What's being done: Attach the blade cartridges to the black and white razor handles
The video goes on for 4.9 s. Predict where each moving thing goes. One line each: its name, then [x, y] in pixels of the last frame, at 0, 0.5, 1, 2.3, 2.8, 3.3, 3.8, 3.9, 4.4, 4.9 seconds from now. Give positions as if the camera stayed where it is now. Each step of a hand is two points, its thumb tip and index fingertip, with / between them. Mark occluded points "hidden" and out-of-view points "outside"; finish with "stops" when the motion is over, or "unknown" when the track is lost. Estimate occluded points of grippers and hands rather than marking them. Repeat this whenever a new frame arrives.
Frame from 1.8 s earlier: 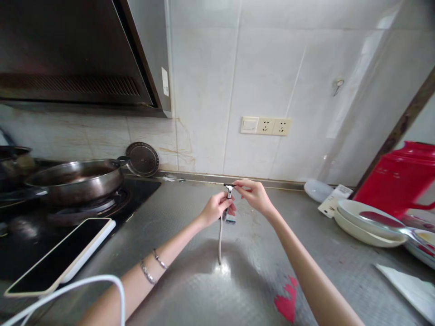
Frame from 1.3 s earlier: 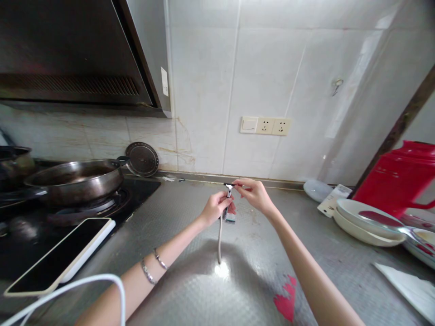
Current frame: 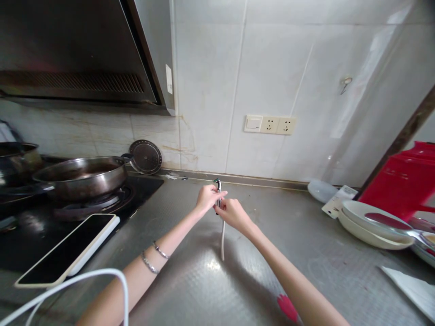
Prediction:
black and silver razor handle: [218, 197] [216, 218] [214, 224] stops
dark green blade cartridge: [184, 178] [184, 178] [184, 178] [184, 178] [184, 178] [184, 178] [184, 178] [184, 178] [185, 177] [194, 176]
dark blade cartridge: [217, 181] [214, 207] stops
left hand: [228, 192]/[221, 196] [209, 180]/[206, 193] [211, 184]/[209, 196] [178, 182]/[179, 184] [181, 180]/[182, 180] [182, 178]/[183, 181] [183, 179]/[183, 182] [182, 179]/[182, 182] [184, 180]/[184, 182] [193, 176]/[194, 179]
right hand: [217, 206]/[222, 217] [216, 222]/[218, 226] [213, 228]/[216, 233] [250, 214]/[253, 224] stops

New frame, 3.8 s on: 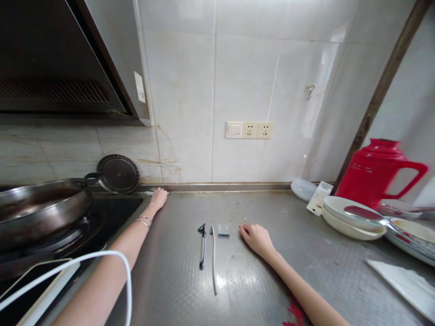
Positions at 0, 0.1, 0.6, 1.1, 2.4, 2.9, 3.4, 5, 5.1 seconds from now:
dark green blade cartridge: [169, 192] [169, 192] [168, 192] [179, 190] [221, 238] [222, 239] stops
left hand: [165, 196]/[166, 198] [165, 196]/[165, 198] [167, 196]/[167, 198] [177, 191]/[178, 194] [216, 239]/[215, 242] [218, 241]/[217, 244] [222, 243]/[226, 223] [221, 235]/[223, 219] [213, 213]/[215, 207]
right hand: [241, 226]/[246, 237] [241, 226]/[246, 237] [241, 226]/[245, 237] [241, 226]/[245, 236] [231, 245]/[225, 238] [229, 245]/[226, 243] [235, 234]/[233, 234] [229, 227]/[228, 228] [223, 226]/[226, 235]

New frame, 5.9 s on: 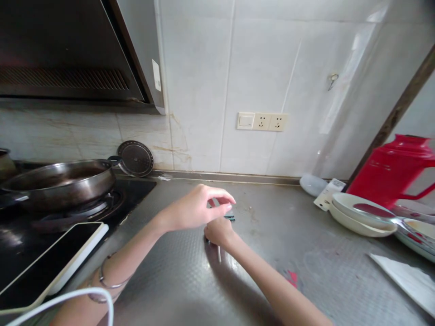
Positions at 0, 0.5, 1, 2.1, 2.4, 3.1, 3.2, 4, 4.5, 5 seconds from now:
black and silver razor handle: [235, 221] [249, 217] [280, 228] [294, 240] stops
long white toothbrush-like handle: [220, 253] [220, 253] [222, 242] [261, 231] [280, 223] [297, 237] [297, 237] [317, 261] stops
clear plastic cartridge case: [230, 217] [230, 217] [230, 217] [230, 217] [230, 217] [231, 217] [231, 217] [258, 233] [288, 226] [301, 230]
dark green blade cartridge: [230, 220] [230, 220] [230, 220] [230, 220] [231, 220] [231, 220] [231, 220] [258, 238] [287, 230] [300, 233]
dark blade cartridge: [230, 205] [242, 202] [270, 212] hidden hidden [270, 212] stops
left hand: [230, 207]/[236, 207] [223, 228]/[216, 236] [221, 242]/[216, 247] [255, 233]/[249, 236] [259, 227]/[250, 225] [229, 223]/[226, 204] [229, 223]/[227, 204] [255, 243]/[255, 215] [236, 225]/[236, 210] [189, 203]/[187, 210]

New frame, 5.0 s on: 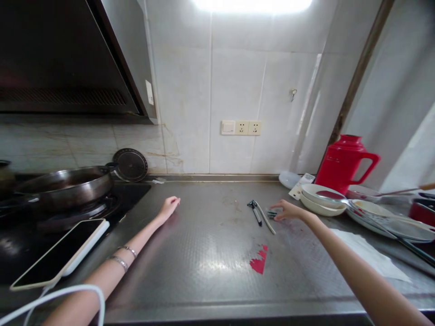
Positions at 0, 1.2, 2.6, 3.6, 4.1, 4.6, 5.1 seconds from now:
black and silver razor handle: [256, 214] [256, 214] [256, 214] [226, 199] [213, 210] [198, 215] [198, 215]
dark blade cartridge: [250, 203] [250, 203] [250, 203] [219, 188] [211, 196] [200, 201] [200, 203]
left hand: [181, 199]/[179, 205] [180, 212]/[178, 218] [182, 213]/[179, 219] [217, 200]/[213, 209] [216, 206]/[212, 213] [201, 212]/[198, 216] [204, 212]/[197, 218]
right hand: [276, 219]/[270, 209] [227, 210]/[230, 217] [260, 215]/[266, 220] [232, 209]/[235, 209] [220, 218]/[225, 217] [266, 218]/[269, 221] [263, 219]/[267, 225]

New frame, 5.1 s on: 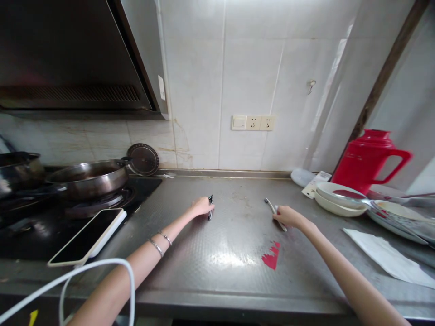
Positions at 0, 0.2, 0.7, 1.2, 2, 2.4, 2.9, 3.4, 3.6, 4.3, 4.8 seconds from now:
long white toothbrush-like handle: [275, 214] [269, 211] [225, 214] stops
clear plastic cartridge case: [284, 212] [284, 212] [284, 212] [284, 212] [284, 209] [263, 207] [232, 206] stops
dark green blade cartridge: [285, 214] [285, 214] [285, 214] [285, 214] [284, 213] [263, 209] [232, 209] stops
left hand: [214, 206]/[208, 212] [213, 208]/[209, 212] [217, 208]/[213, 211] [217, 209]/[213, 214] [217, 198]/[216, 203] [224, 207]/[222, 209] [210, 201]/[210, 204] [199, 199]/[199, 204] [194, 197]/[194, 202] [181, 199]/[180, 204] [188, 196]/[186, 202]
right hand: [275, 216]/[279, 222] [267, 212]/[271, 220] [225, 215]/[228, 217] [233, 209]/[237, 212] [292, 215]/[282, 206] [270, 211]/[263, 200] [239, 210]/[232, 199] [238, 210]/[233, 198] [246, 198]/[247, 201] [262, 201]/[264, 208] [262, 201]/[264, 208]

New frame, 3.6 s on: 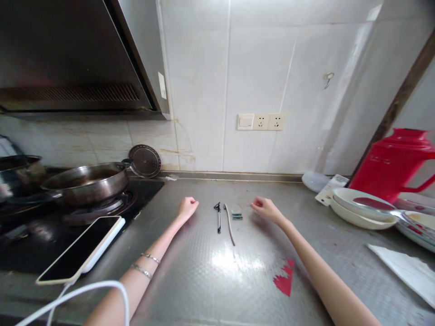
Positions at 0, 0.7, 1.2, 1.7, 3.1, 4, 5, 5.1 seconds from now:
black and silver razor handle: [219, 218] [219, 218] [219, 218] [219, 219] [209, 204] [210, 198] [213, 193] [213, 192]
dark blade cartridge: [217, 206] [217, 206] [217, 206] hidden [214, 195] [215, 184] [222, 185] [221, 188]
left hand: [196, 203]/[196, 208] [183, 205]/[182, 210] [190, 202]/[188, 208] [225, 213]/[218, 215] [212, 194]/[214, 200] [215, 187]/[217, 196] stops
right hand: [253, 206]/[254, 208] [271, 209]/[273, 216] [271, 209]/[273, 216] [271, 208]/[274, 216] [270, 208]/[273, 215] [267, 203]/[269, 211] [225, 186]/[223, 192] [224, 188]/[224, 194]

